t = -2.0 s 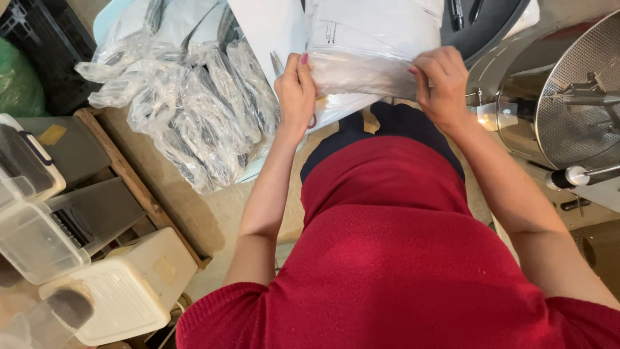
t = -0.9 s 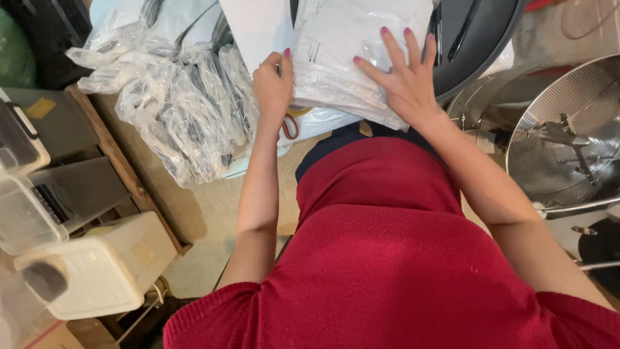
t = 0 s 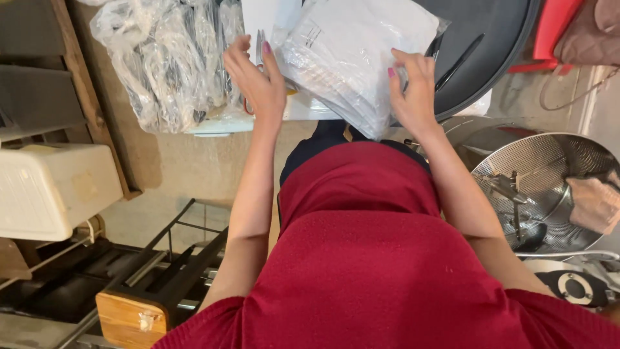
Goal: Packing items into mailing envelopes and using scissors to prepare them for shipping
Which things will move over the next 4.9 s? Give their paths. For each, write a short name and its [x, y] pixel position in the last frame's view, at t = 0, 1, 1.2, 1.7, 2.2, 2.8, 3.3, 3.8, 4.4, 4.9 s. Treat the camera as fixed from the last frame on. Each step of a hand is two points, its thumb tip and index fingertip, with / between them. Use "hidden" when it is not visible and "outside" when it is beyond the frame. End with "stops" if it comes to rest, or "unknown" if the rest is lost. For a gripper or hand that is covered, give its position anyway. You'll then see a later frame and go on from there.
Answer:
left hand: [268, 45]/[257, 37] [357, 70]/[352, 47] [352, 63]/[355, 46] [350, 60]/[350, 63] [344, 73]/[348, 73] [341, 80]/[338, 76] [343, 78]/[338, 80] [341, 72]/[341, 67] [334, 71]/[334, 70] [335, 70]/[336, 60]
right hand: [394, 70]/[392, 52] [373, 74]/[375, 64] [365, 76]/[368, 62] [360, 74]/[363, 61] [364, 80]/[362, 69] [354, 83]/[352, 72] [351, 83]/[350, 72] [347, 76]/[350, 70] [346, 77]/[345, 64] [350, 76]/[350, 56]

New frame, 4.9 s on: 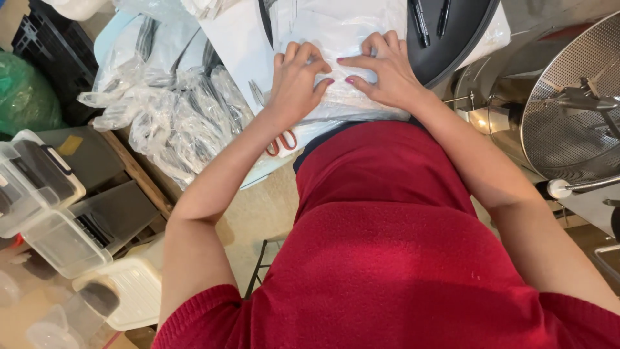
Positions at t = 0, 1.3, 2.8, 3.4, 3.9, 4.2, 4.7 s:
left hand: [331, 80]/[327, 72] [337, 68]/[342, 68] [366, 57]/[354, 66] [340, 67]/[340, 65] [338, 65]/[340, 65] [341, 65]/[341, 73] [341, 72]/[338, 69]
right hand: [347, 79]/[338, 61] [354, 59]/[338, 54] [347, 54]/[346, 53] [334, 53]/[336, 51] [327, 44]/[326, 41] [337, 67]/[334, 66] [323, 67]/[342, 57]

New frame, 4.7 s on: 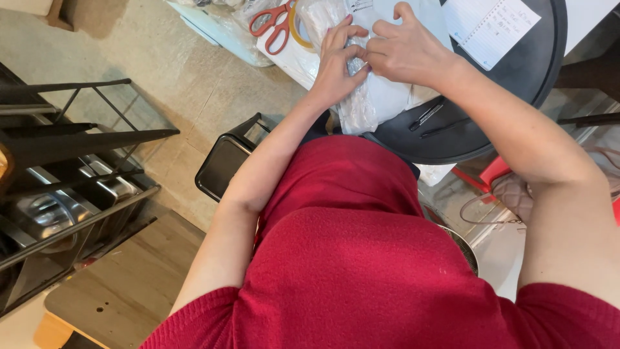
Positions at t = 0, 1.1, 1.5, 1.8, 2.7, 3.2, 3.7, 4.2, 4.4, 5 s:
clear plastic pack of white envelopes: [373, 52] [374, 53] [374, 53] [375, 55] [378, 55] [385, 51] stops
left hand: [367, 66]/[368, 62] [366, 66]/[365, 62] [364, 67]/[365, 64] [365, 67]/[368, 61] [372, 63]/[371, 65] [367, 52]/[375, 53] [383, 48]/[378, 46] [376, 44]/[376, 45] stops
right hand: [367, 45]/[382, 58] [365, 44]/[380, 58] [366, 45]/[377, 60] [363, 47]/[375, 60] [382, 15]/[391, 20] [386, 49]/[377, 38] [378, 40]/[378, 39] stops

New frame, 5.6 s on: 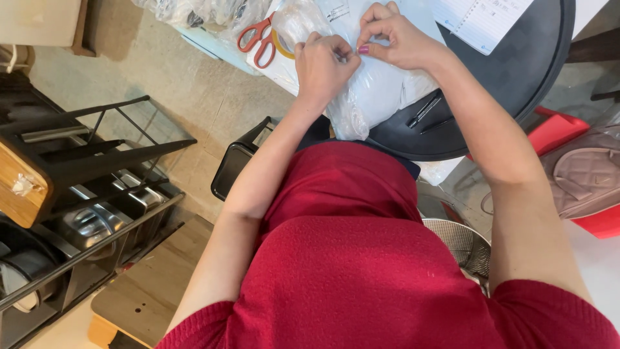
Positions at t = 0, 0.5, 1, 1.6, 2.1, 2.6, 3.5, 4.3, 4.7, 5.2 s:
left hand: [349, 56]/[348, 60] [354, 59]/[353, 59] [350, 59]/[350, 62] [345, 61]/[345, 63] [354, 64]/[351, 65] [352, 64]/[343, 69] [348, 66]/[341, 72] [347, 66]/[341, 74] [350, 71]/[340, 76] [346, 68]/[344, 71]
right hand: [357, 51]/[358, 54] [358, 51]/[358, 55] [356, 51]/[357, 57] [360, 51]/[362, 57] [359, 52]/[360, 56] [358, 58]/[355, 60] [351, 67]/[354, 65] [351, 68]/[353, 67] [355, 67]/[354, 67] [348, 77]/[352, 70]

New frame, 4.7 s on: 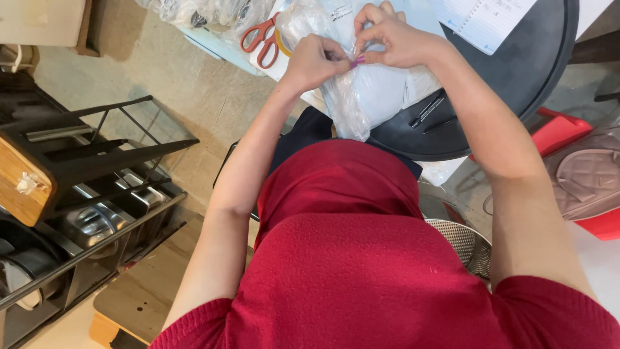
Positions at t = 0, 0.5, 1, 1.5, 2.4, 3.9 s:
left hand: [355, 65]/[344, 70] [351, 62]/[349, 65] [346, 63]/[337, 69] [346, 67]/[339, 72] [345, 64]/[339, 69] [340, 67]/[339, 73]

